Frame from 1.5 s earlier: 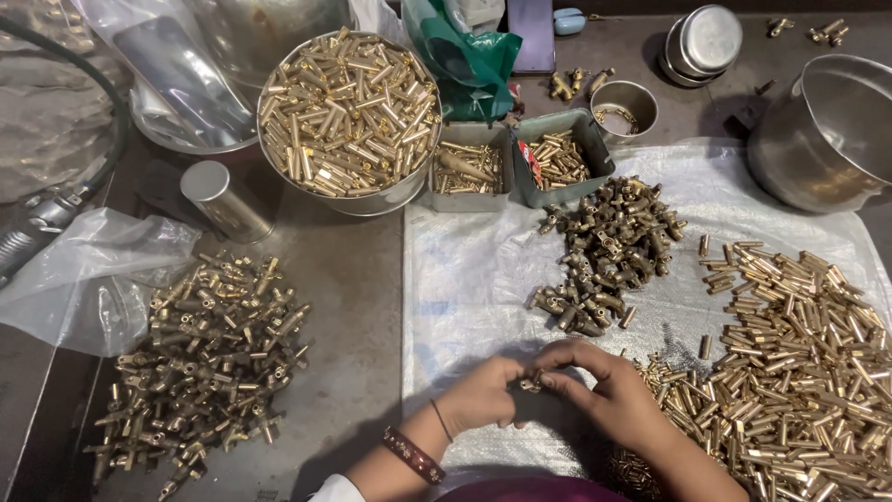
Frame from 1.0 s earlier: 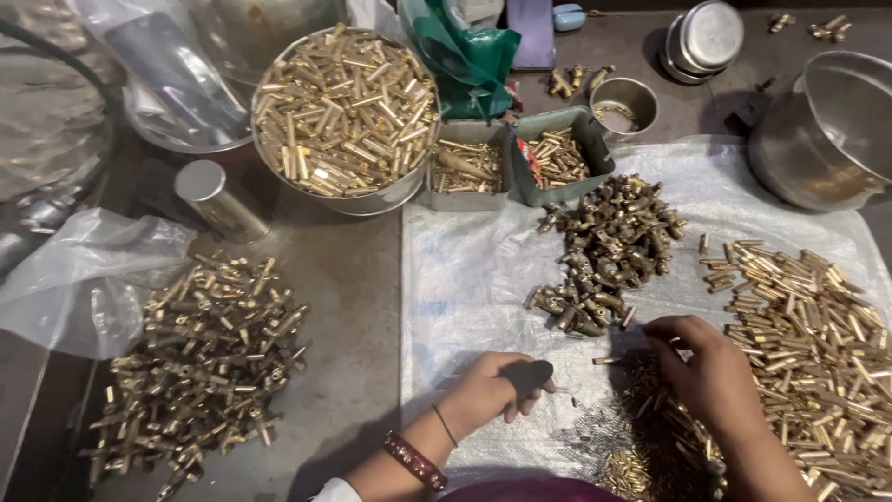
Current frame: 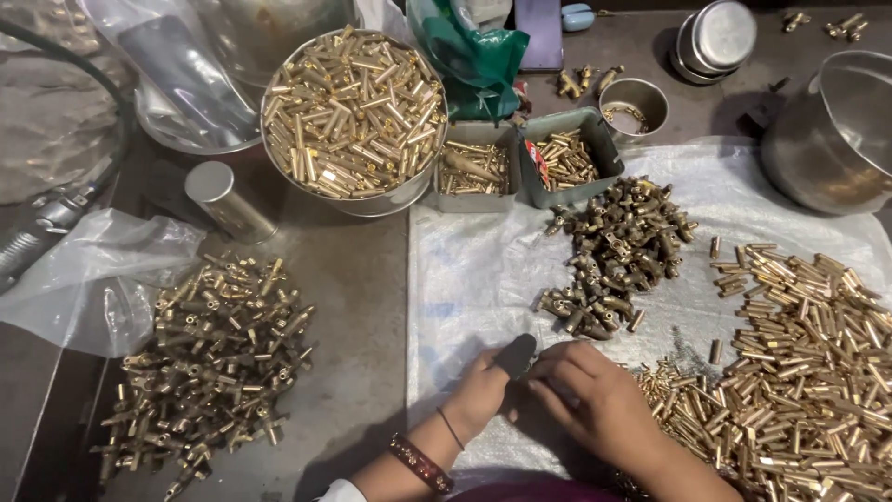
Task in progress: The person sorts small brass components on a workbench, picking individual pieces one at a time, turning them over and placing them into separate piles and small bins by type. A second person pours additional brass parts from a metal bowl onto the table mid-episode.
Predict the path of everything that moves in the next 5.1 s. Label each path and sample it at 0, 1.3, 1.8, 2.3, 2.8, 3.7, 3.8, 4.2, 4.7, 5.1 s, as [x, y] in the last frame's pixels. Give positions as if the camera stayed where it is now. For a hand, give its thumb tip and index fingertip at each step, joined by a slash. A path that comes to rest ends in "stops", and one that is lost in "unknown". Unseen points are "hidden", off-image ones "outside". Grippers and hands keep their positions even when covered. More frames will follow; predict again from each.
brass valve body: [527, 371] [513, 379] [511, 378] [511, 379] [516, 374] [514, 377] [516, 373] stops
left hand: [521, 346]/[540, 364] [513, 347]/[533, 364] [514, 344]/[533, 364] [511, 345]/[529, 365] [511, 341]/[530, 370] [513, 343]/[531, 361] [511, 345]/[529, 362] [513, 339]/[533, 363] [513, 339]/[533, 366] [508, 333]/[530, 368]
right hand: [536, 389]/[536, 373] [531, 381]/[530, 367] [529, 380]/[528, 364] [529, 379]/[528, 362] [531, 377]/[533, 361] [532, 378]/[535, 359] [533, 377]/[536, 360] [552, 369]/[554, 354] stops

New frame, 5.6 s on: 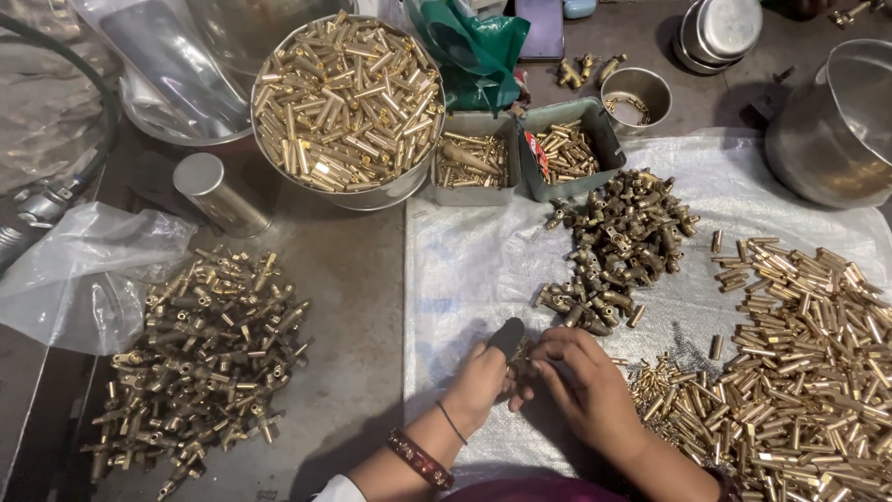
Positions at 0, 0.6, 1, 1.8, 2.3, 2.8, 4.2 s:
brass valve body: [520, 363] [515, 368] [517, 369] [523, 374] [524, 380] [549, 362] [521, 376]
left hand: [513, 337]/[535, 356] [510, 348]/[528, 353] [521, 330]/[535, 369] [511, 321]/[553, 323] [531, 358]/[547, 377] [541, 377]/[561, 368] [517, 356]/[537, 366]
right hand: [541, 370]/[542, 356] [532, 368]/[534, 349] [540, 370]/[546, 357] [530, 352]/[524, 360] [578, 349]/[576, 336] [658, 366]/[659, 350] [541, 385]/[543, 369]

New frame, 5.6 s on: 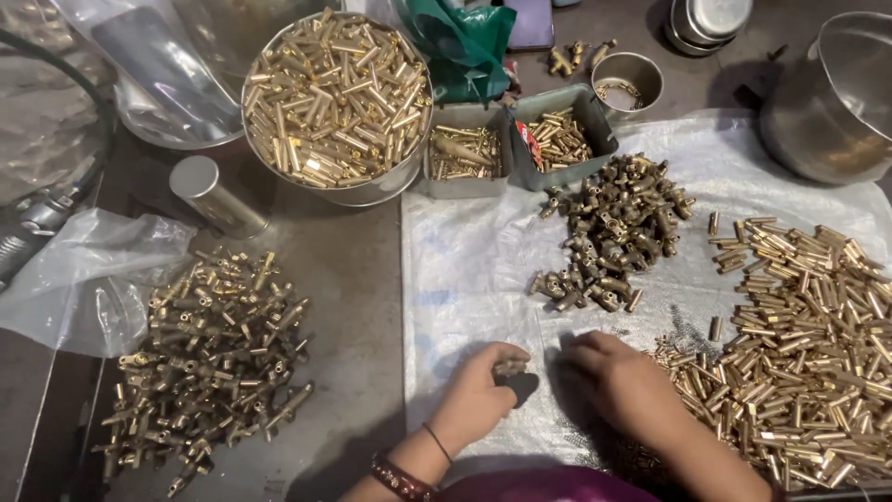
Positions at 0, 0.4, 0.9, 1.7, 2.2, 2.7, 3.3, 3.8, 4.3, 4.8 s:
brass valve body: [510, 368] [520, 374] [536, 393] [548, 380] [548, 381] [546, 385] [526, 389] stops
short brass stem: [634, 298] [634, 298] [634, 298] [589, 344] [563, 369] [552, 372] hidden hidden hidden hidden
left hand: [515, 393]/[529, 364] [515, 398]/[537, 372] [534, 415]/[557, 390] [548, 407]/[573, 381] [546, 406]/[564, 393] [544, 403]/[555, 380] [529, 354]/[533, 388] [529, 353]/[536, 395] [518, 355]/[534, 389] [515, 373]/[536, 390]
right hand: [569, 384]/[561, 360] [567, 375]/[562, 358] [555, 405]/[544, 386] [639, 314]/[646, 298] [579, 366]/[573, 360] [564, 376]/[563, 368] [666, 357]/[667, 336] [663, 346]/[674, 331] [554, 396]/[548, 375] [539, 411]/[542, 395]

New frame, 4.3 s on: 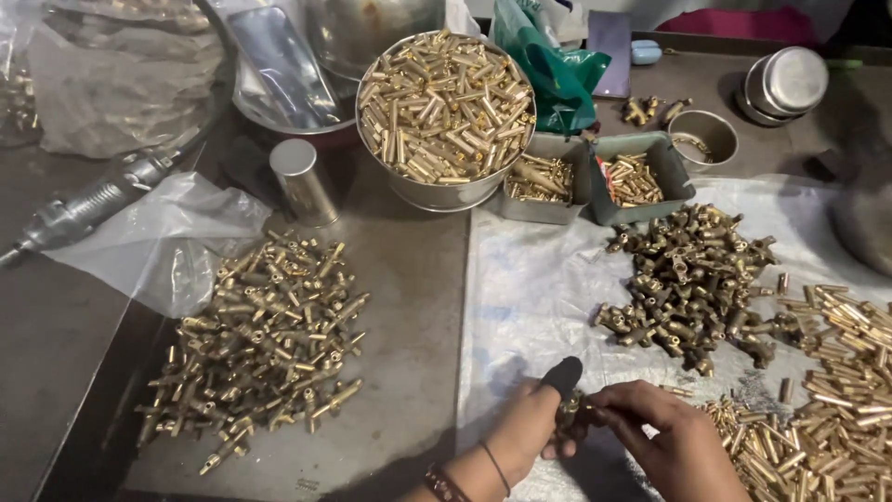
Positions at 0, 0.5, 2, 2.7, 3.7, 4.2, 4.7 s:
brass valve body: hidden hidden hidden [613, 358] [614, 403] hidden hidden
red and yellow packet: [608, 181] [608, 181] [608, 181] [608, 181] [608, 181] [592, 176] [652, 255]
left hand: [564, 377]/[578, 414] [559, 396]/[580, 416] [582, 387]/[591, 407] [596, 396]/[607, 373] [607, 442]/[610, 410] [634, 447]/[642, 412] [621, 412]/[626, 369]
right hand: [601, 422]/[596, 401] [591, 433]/[596, 416] [635, 364]/[641, 337] [625, 370]/[627, 340] [621, 367]/[623, 348] [589, 191]/[612, 157] [683, 239]/[668, 233]

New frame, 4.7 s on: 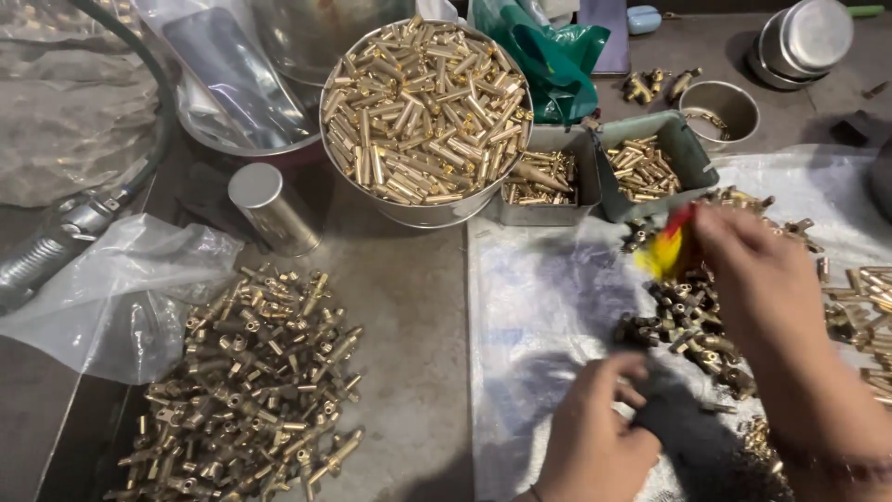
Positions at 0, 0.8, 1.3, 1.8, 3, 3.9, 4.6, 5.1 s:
red and yellow packet: [668, 244] [580, 341] [582, 348] [586, 352] [564, 337] [579, 336] [591, 341] [622, 227]
left hand: [645, 427]/[645, 375] [557, 364]/[556, 331] [546, 374]/[559, 339] [555, 380]/[569, 346] [552, 361]/[561, 339] [568, 353]/[572, 336] [574, 356]/[586, 339] [578, 361]/[584, 335]
right hand: [702, 224]/[683, 217] [608, 351]/[582, 342] [586, 372]/[568, 359] [595, 365]/[578, 361] [598, 357]/[579, 346] unknown

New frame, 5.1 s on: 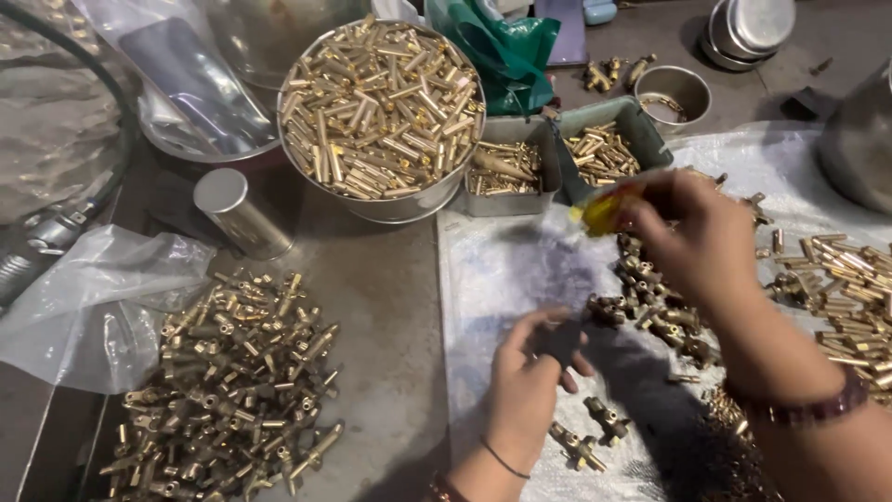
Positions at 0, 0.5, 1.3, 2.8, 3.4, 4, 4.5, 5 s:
brass valve body: [608, 420] [608, 420] [608, 420] [572, 346] [626, 396] [613, 446] [632, 403] [635, 401]
red and yellow packet: [604, 212] [610, 195] [618, 172] stops
left hand: [567, 341]/[572, 316] [583, 351]/[594, 339] [576, 357]/[590, 339] [589, 371]/[595, 344] [618, 418]/[636, 387] [601, 459]/[624, 454] [615, 428]/[635, 403] [621, 430]/[633, 413]
right hand: [629, 212]/[633, 195] [592, 181]/[588, 173] [676, 201]/[668, 182] [655, 428]/[657, 403] [678, 393]/[676, 373] [764, 356]/[757, 340] [670, 386]/[658, 369] [657, 404]/[657, 387]

